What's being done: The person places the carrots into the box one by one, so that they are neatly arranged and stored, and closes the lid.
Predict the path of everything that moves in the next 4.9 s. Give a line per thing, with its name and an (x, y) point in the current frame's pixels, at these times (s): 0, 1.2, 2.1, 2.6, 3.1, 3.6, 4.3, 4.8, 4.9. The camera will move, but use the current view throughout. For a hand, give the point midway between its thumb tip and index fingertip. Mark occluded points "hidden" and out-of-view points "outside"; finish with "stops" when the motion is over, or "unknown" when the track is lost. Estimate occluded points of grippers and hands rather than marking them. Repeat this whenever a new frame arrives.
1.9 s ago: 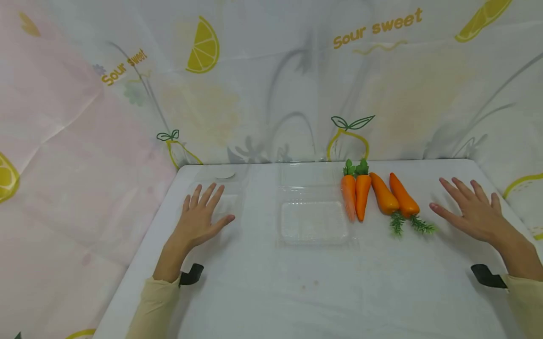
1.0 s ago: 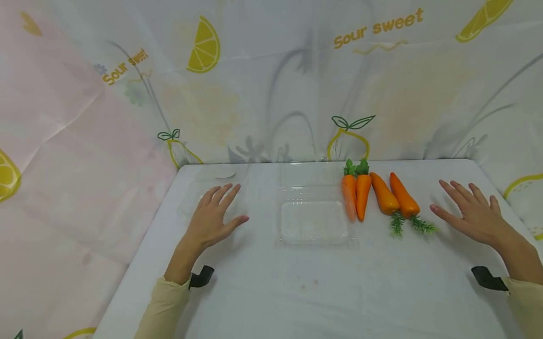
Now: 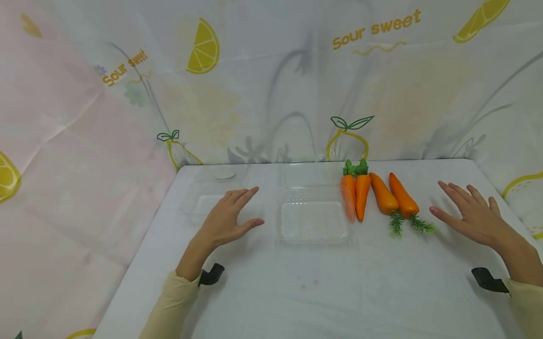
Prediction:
left hand: (255, 206) (268, 207) (272, 209) stops
right hand: (432, 195) (431, 197) (430, 198) (426, 198) (418, 199) (408, 202) (409, 207) (413, 208) (415, 208)

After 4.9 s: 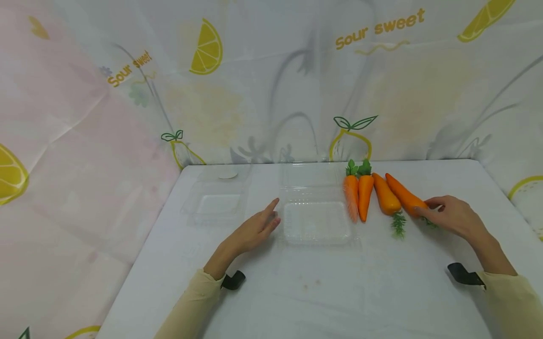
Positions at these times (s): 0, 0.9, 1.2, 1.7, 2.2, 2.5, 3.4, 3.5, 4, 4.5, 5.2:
orange carrot with feathery leaves: (408, 199) (425, 198) (426, 198) (431, 198) (435, 203) (438, 206) (436, 206) (438, 204) (439, 202) (437, 200) (434, 198)
right hand: (419, 209) (437, 208) (434, 205) (445, 204) (451, 204) (452, 202) (443, 202) (443, 202) (444, 202) (441, 201) (438, 205)

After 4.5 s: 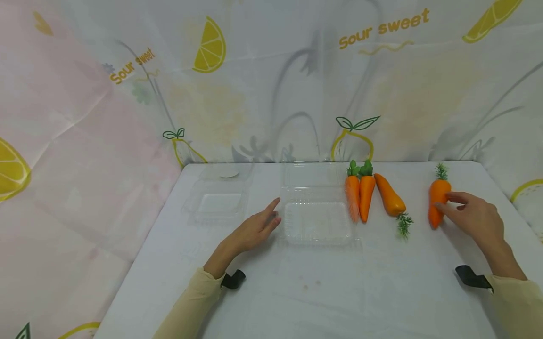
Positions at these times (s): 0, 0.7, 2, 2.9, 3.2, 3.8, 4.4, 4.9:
orange carrot with feathery leaves: (439, 202) (435, 200) (437, 187) (383, 183) (367, 183) (339, 191) (321, 201) (310, 211)
right hand: (442, 203) (440, 207) (444, 196) (390, 187) (373, 188) (344, 196) (325, 207) (314, 216)

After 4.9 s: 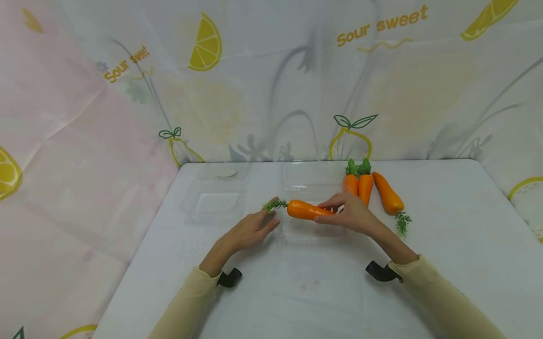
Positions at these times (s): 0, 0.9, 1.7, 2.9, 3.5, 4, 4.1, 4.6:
orange carrot with feathery leaves: (309, 211) (309, 228) stops
right hand: (312, 216) (311, 231) (308, 225) (351, 199) (376, 195) (382, 193) stops

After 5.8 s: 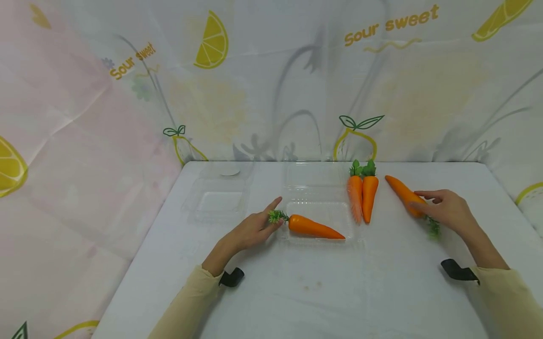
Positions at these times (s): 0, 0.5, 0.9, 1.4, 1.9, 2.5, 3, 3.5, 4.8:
orange carrot with feathery leaves: (406, 198) (412, 198) (416, 199) (421, 206) (425, 208) (422, 208) (422, 208) (418, 207) (421, 204)
right hand: (411, 199) (420, 201) (424, 201) (427, 203) (430, 204) (427, 197) (425, 200) (418, 202) (418, 203)

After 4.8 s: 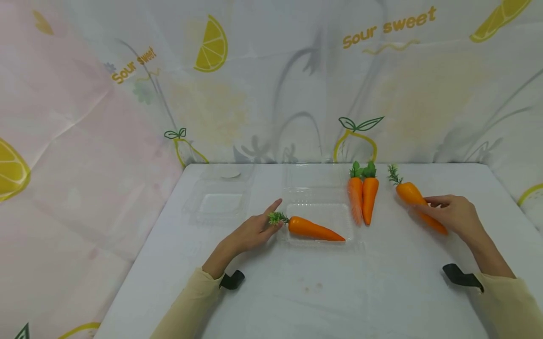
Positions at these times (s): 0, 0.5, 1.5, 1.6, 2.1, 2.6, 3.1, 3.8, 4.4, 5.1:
orange carrot with feathery leaves: (419, 205) (406, 199) (366, 193) (364, 192) (344, 191) (331, 198) (322, 208) (319, 219) stops
right hand: (419, 204) (405, 198) (364, 193) (361, 193) (341, 193) (325, 199) (315, 212) (313, 221) (313, 225) (329, 203)

